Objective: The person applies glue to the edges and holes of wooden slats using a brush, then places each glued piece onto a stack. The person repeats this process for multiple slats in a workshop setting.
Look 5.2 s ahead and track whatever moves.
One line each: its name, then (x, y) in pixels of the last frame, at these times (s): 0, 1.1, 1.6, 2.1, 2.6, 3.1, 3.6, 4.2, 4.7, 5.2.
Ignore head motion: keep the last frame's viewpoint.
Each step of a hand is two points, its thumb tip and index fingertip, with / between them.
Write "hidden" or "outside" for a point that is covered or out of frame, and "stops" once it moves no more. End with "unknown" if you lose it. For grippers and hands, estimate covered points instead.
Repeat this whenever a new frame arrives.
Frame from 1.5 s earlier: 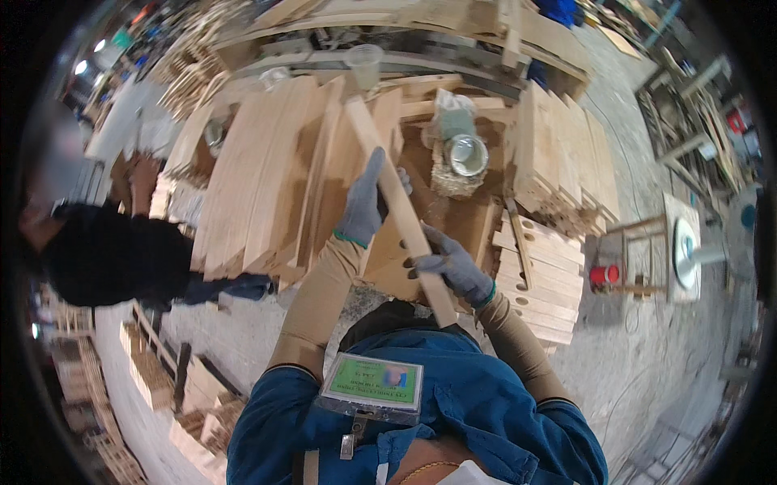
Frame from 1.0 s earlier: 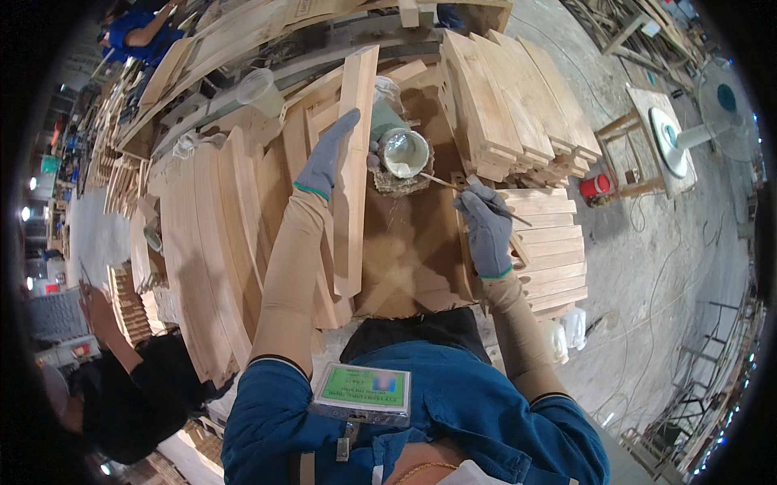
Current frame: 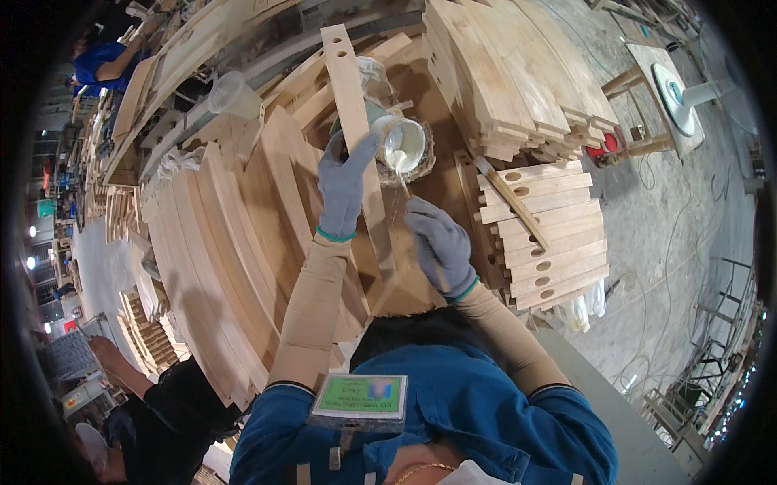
long wooden slat with two holes: (358, 148) (328, 245) (437, 341) (446, 347) (452, 345) (451, 339) (456, 340) (462, 332) (419, 329) (386, 323)
thin glue brush: (413, 201) (504, 167) (562, 231) (576, 228) (575, 268) (646, 219) (634, 189) (609, 152) (568, 215) (529, 191)
left hand: (373, 139)/(364, 122) (347, 250)/(341, 224) (438, 354)/(428, 313) (450, 367)/(432, 312) (453, 358)/(440, 309) (456, 347)/(435, 294) (463, 347)/(434, 294) (466, 348)/(436, 297) (428, 357)/(410, 301) (402, 347)/(384, 291)
right hand: (423, 227)/(415, 216) (514, 155)/(505, 163) (580, 214)/(562, 214) (573, 232)/(576, 223) (568, 279)/(582, 270) (637, 219)/(621, 221) (580, 234)/(591, 232) (555, 196)/(574, 200) (577, 214)/(576, 210) (510, 194)/(524, 183)

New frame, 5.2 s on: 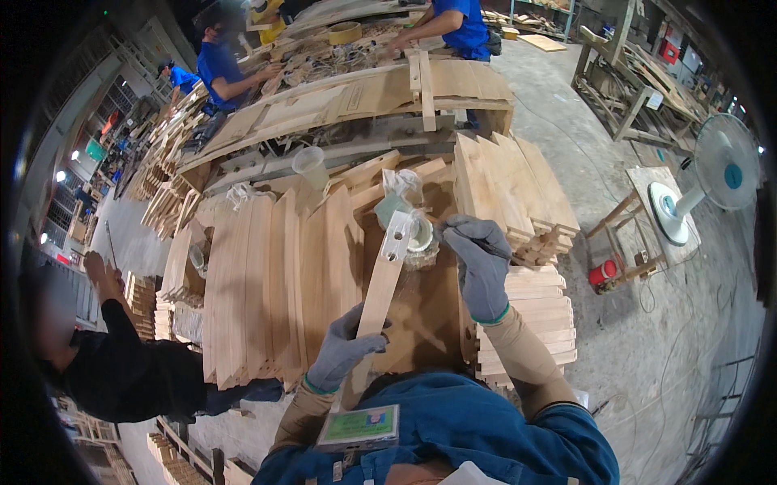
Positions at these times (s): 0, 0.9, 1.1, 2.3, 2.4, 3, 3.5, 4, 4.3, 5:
long wooden slat with two holes: (378, 303) (467, 94) (476, 85) (459, 101) stops
wooden slat with three holes: hidden hidden hidden (518, 369) (520, 369) (413, 273) (379, 223) (384, 230) (382, 230) (377, 229)
thin glue brush: (467, 238) hidden hidden hidden hidden (544, 301) (446, 231) (452, 240) (450, 246) (444, 262)
left hand: (382, 340)/(381, 304) (379, 140)/(377, 129) (347, 167)/(354, 159) (475, 360)/(477, 348) (480, 366)/(480, 349) (418, 297)/(420, 267) (388, 220)/(391, 215) (389, 244)/(386, 226) (389, 242)/(385, 224) (384, 238)/(378, 222)
right hand: (457, 239)/(464, 232) (469, 145)/(475, 131) (477, 109)/(483, 107) (570, 360)/(572, 358) (574, 361)/(578, 360) (530, 266)/(516, 241) (430, 233)/(432, 232) (441, 238)/(443, 237) (444, 244)/(445, 242) (440, 256)/(440, 252)

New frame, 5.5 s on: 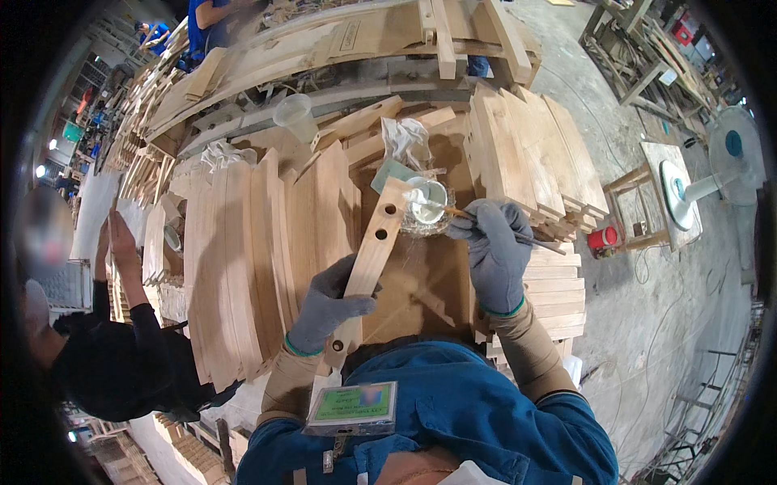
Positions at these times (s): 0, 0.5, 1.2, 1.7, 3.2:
wooden slat with three holes: (365, 273) (375, 296) (371, 295) (368, 300) (355, 300)
thin glue brush: (486, 223) (482, 239) (453, 265) (463, 206) (472, 260)
left hand: (373, 305)/(370, 259) (382, 331)/(378, 281) (381, 321)/(378, 279) (385, 322)/(376, 281) (361, 328)/(367, 286)
right hand: (490, 212)/(478, 214) (481, 233)/(481, 239) (463, 265)/(467, 263) (407, 233)/(430, 220) (440, 244)/(454, 242)

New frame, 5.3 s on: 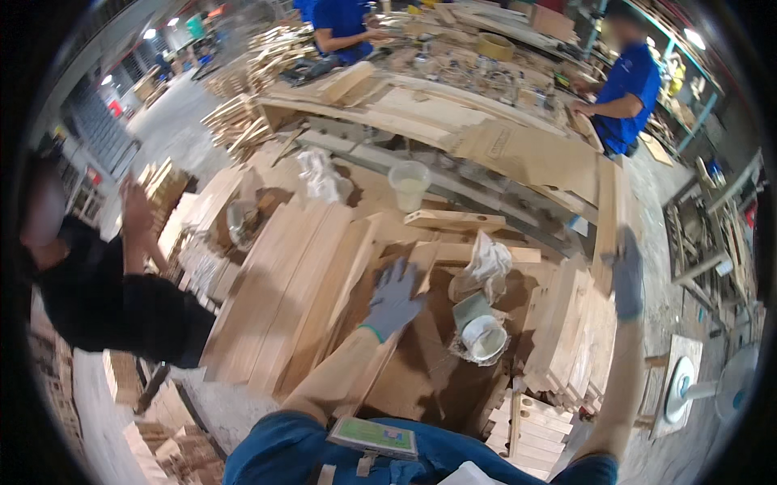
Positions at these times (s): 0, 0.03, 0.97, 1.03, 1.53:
left hand: (421, 299)/(409, 265) (416, 302)/(406, 269) (410, 310)/(400, 285) (415, 313)/(405, 286) (313, 426)/(276, 406)
right hand: (601, 247)/(611, 222) (603, 232)/(611, 212) (560, 223)/(566, 189) (555, 252)/(557, 213) (389, 417)/(378, 382)

